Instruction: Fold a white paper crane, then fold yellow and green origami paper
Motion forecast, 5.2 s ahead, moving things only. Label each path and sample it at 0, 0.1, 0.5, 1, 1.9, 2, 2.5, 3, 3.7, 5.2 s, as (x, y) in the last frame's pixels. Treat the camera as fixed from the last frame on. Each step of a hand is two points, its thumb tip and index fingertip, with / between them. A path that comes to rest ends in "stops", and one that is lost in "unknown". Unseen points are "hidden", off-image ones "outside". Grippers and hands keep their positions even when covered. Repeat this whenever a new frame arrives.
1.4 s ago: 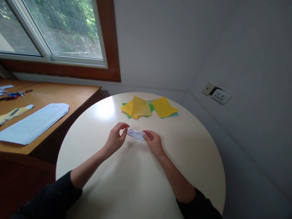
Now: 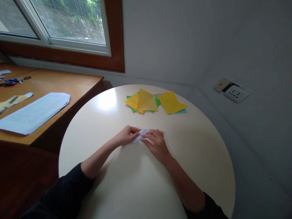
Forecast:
white origami paper crane: (141, 136) (141, 136) (141, 137) (140, 138) (137, 139) stops
right hand: (142, 139)/(141, 137) (142, 139)/(141, 138) (141, 140)/(141, 142) (142, 140)/(141, 145) (139, 140)/(138, 140) (139, 140)/(138, 140) (138, 140)/(139, 139) stops

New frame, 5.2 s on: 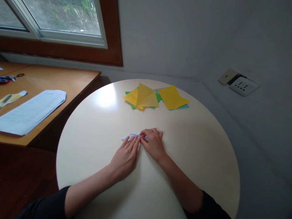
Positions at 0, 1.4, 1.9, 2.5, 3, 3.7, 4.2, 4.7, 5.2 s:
white origami paper crane: (136, 137) (143, 138) (145, 110) (137, 83) (137, 76) (139, 75) (139, 73) (141, 72) (139, 69)
left hand: (134, 153)/(142, 139) (138, 144)/(142, 131) (145, 115)/(145, 112) (139, 81)/(140, 81) (138, 71)/(141, 75) (142, 74)/(142, 78) (143, 73)/(139, 79) (142, 74)/(131, 68) (141, 76)/(142, 79)
right hand: (141, 137)/(140, 137) (157, 133)/(158, 130) (152, 124)/(154, 121) (151, 81)/(152, 83) (143, 76)/(146, 75) (143, 79)/(146, 73) (144, 79)/(145, 78) (145, 80)/(149, 74) (145, 81)/(139, 76)

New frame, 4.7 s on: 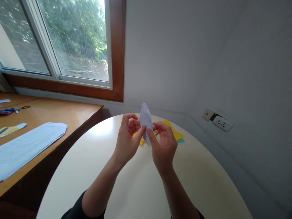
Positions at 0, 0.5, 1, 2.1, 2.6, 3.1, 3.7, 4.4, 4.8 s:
left hand: (148, 126)/(139, 121) (147, 127)/(147, 129) (147, 128)/(144, 126) (144, 128)/(143, 130) (145, 129)/(143, 131) (147, 130)/(145, 129) (145, 129)/(141, 131) (148, 130)/(143, 126) (147, 128)/(141, 129)
right hand: (149, 128)/(152, 125) (149, 130)/(145, 127) (148, 130)/(146, 127) (151, 132)/(153, 122) (150, 129)/(152, 122) (150, 128)/(153, 124) (148, 127)/(155, 122) (149, 126)/(149, 126) (147, 127)/(146, 124)

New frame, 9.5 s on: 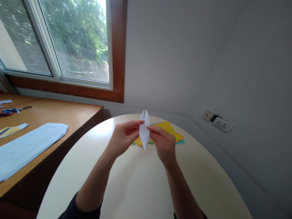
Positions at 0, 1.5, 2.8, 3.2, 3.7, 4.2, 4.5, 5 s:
white origami paper crane: (145, 129) (148, 122) (144, 121) (147, 122) (147, 122) (146, 122) (146, 122) (141, 127)
left hand: (145, 131)/(146, 123) (146, 127)/(143, 130) (147, 127)/(145, 123) (147, 128)/(146, 124) (150, 129)/(146, 126) (150, 129)/(145, 127) (150, 129)/(144, 128) (147, 127)/(146, 127)
right hand: (148, 132)/(147, 127) (148, 129)/(150, 132) (146, 131)/(146, 127) (148, 129)/(148, 130) (148, 129)/(148, 130) (148, 130)/(150, 131) (148, 129)/(150, 131) (144, 131)/(152, 127)

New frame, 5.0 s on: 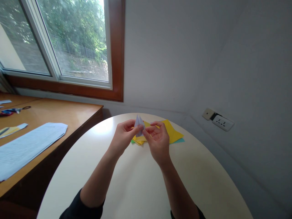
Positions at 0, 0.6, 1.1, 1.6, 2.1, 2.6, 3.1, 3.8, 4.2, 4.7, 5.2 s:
white origami paper crane: (140, 125) (139, 126) (138, 126) (137, 126) (134, 125) (142, 122) (144, 120) (145, 121) (144, 122) (145, 126) (145, 130)
left hand: (145, 125)/(145, 125) (143, 122)/(142, 126) (141, 121)/(140, 124) (141, 121)/(139, 124) (137, 119)/(136, 122) (140, 121)/(143, 120) (145, 127)/(142, 118) (146, 128)/(142, 116) (146, 130)/(144, 117) (143, 129)/(145, 130) (140, 128)/(142, 130)
right hand: (143, 130)/(151, 126) (135, 134)/(134, 135) (137, 133)/(135, 137) (143, 130)/(139, 139) (135, 134)/(138, 129) (142, 130)/(142, 128) (144, 128)/(147, 126) (146, 128)/(150, 123) (146, 128)/(148, 126) (146, 130)/(147, 130) (148, 130)/(148, 131)

